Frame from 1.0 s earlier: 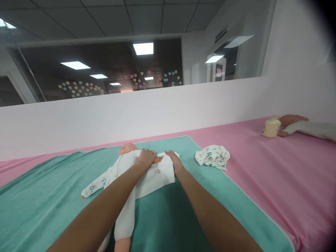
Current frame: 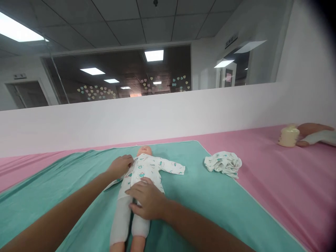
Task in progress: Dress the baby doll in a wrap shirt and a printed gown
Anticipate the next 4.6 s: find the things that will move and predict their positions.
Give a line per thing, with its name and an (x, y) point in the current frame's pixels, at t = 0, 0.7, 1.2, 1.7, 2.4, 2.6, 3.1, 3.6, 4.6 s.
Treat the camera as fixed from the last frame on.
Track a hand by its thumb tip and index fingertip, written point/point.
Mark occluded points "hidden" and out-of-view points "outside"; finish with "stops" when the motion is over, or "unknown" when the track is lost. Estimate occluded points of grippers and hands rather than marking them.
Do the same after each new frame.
baby doll: (136, 188) (146, 181) stops
white printed wrap shirt: (143, 172) (147, 168) (147, 169) (148, 171) (152, 171) (154, 170) (151, 171) (147, 169) (146, 170)
right hand: (132, 205)/(124, 192) (157, 165)/(156, 160) (157, 178)/(159, 168) (160, 176)/(163, 182) (187, 156)/(190, 161) (189, 155)/(191, 159) (189, 153)/(190, 154) (153, 180)/(147, 171) (228, 164)/(227, 166)

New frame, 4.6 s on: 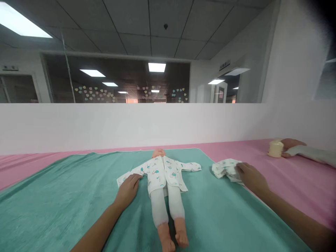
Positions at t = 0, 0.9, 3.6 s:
white printed baby pants: (228, 169) (199, 247) (189, 246)
left hand: (138, 180)/(143, 178) (160, 157)/(169, 170) (196, 251)/(190, 233)
right hand: (238, 168)/(236, 170) (307, 134)/(289, 142) outside/(193, 247)

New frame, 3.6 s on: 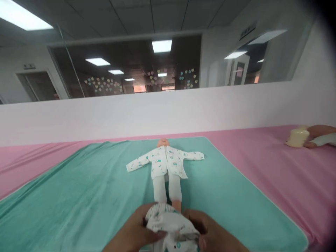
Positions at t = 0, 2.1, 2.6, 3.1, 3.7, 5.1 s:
white printed baby pants: (171, 228) hidden hidden (174, 236) (173, 230) (170, 204)

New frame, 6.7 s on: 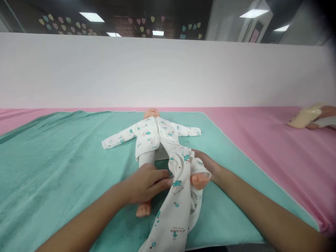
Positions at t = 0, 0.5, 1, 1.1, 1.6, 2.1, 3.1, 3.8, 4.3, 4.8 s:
white printed baby pants: (180, 190) (178, 191) (164, 180) (161, 179) (159, 179) (167, 184) (163, 180) (163, 187) (157, 186) (162, 173)
left hand: (173, 183)/(165, 190) (167, 171)/(169, 160) (152, 153)/(151, 155) (150, 149)/(148, 152) (144, 149)/(140, 154) (152, 153)/(150, 156) (156, 154)/(161, 164) (156, 154)/(162, 164) (152, 147)/(164, 151) (153, 151)/(161, 145)

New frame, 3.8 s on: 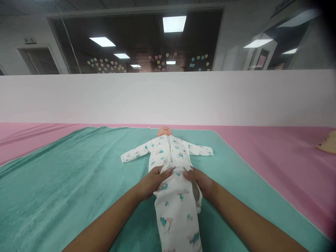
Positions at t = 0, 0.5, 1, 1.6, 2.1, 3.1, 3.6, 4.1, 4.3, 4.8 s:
baby doll: (171, 163) (171, 163) (171, 163) (171, 163) (171, 163) (171, 163) (170, 168) (171, 169) (171, 170) (171, 172)
white printed baby pants: (177, 203) (172, 202) (176, 189) (177, 188) (177, 192) (178, 199) (171, 232) (171, 239) (172, 238) (166, 209)
left hand: (171, 170)/(176, 181) (167, 163)/(177, 168) (168, 167)/(174, 162) (169, 166)/(174, 162) (173, 175)/(169, 160) (174, 194)/(177, 184) (166, 244)/(171, 219) (159, 245)/(156, 228) (166, 238)/(155, 226) (148, 198)/(147, 193)
right hand: (182, 177)/(169, 176) (179, 201)/(166, 186) (178, 184)/(167, 182) (183, 183)/(183, 192) (172, 185)/(173, 187) (173, 186)/(170, 179) (169, 223)/(167, 197) (178, 236)/(170, 212) (179, 234)/(173, 213) (178, 194)/(177, 189)

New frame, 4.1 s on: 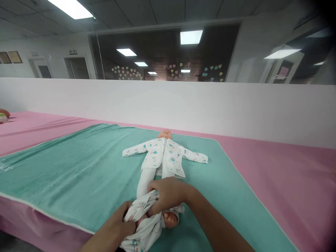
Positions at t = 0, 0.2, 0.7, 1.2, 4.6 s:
white printed baby pants: (147, 220) (147, 218) (145, 192) (148, 185) (162, 184)
left hand: (137, 224)/(138, 211) (143, 218)/(137, 208) (132, 180)/(134, 178) (148, 159)/(147, 158) (157, 151)/(157, 149)
right hand: (150, 216)/(151, 199) (151, 213)/(152, 199) (156, 182)/(159, 180) (164, 168)/(166, 164) (173, 153)/(173, 149)

